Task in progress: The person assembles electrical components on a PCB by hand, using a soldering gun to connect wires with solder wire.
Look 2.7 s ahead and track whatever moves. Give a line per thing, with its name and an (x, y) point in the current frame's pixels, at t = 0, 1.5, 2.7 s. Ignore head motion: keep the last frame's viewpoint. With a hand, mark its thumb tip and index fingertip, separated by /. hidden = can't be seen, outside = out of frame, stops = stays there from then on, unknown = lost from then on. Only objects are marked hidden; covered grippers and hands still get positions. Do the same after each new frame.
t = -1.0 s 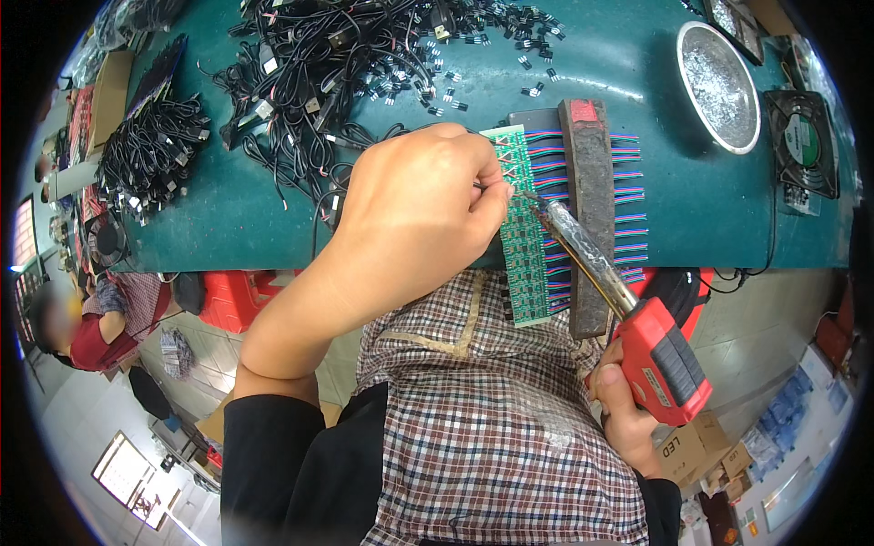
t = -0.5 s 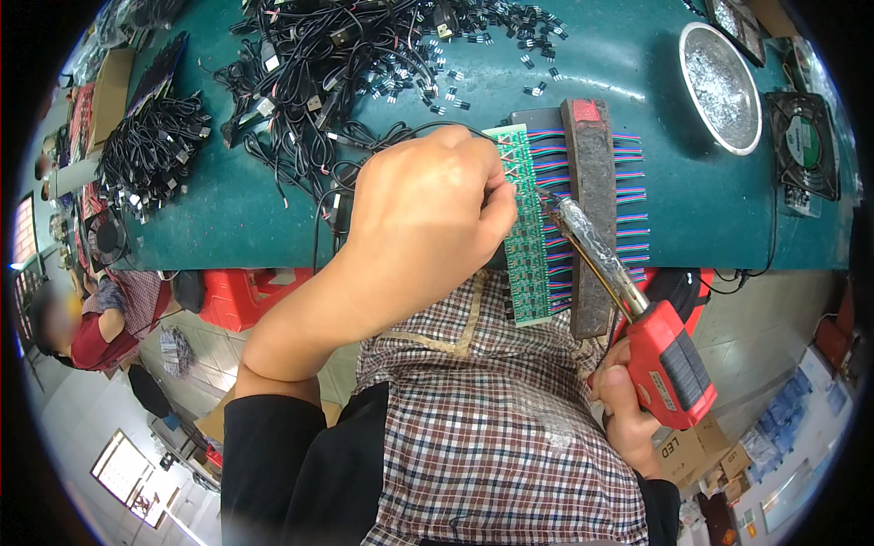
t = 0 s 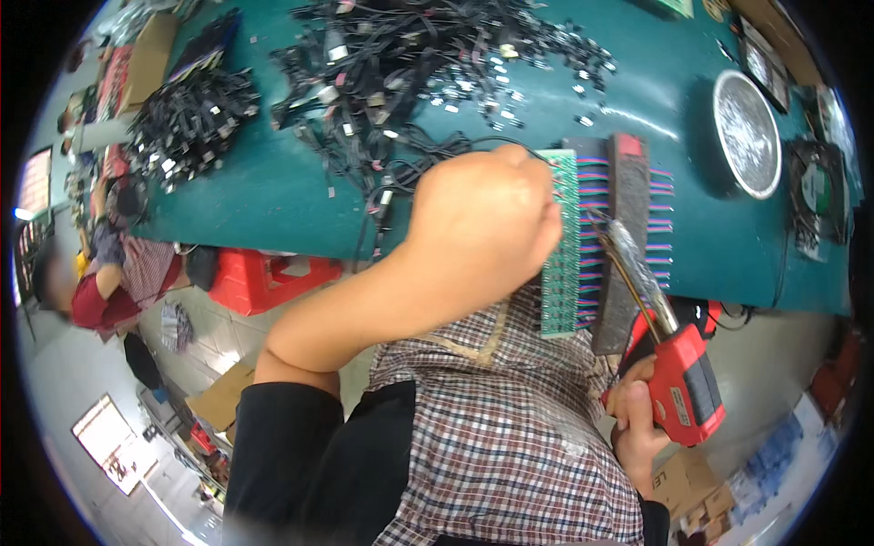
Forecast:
red soldering gun: (677, 358) (707, 309) (702, 295)
left hand: (547, 205)/(534, 202) (578, 315)/(574, 307) (585, 318)/(579, 316)
right hand: (628, 385)/(634, 373) (607, 340)/(657, 300) (590, 324)/(644, 292)

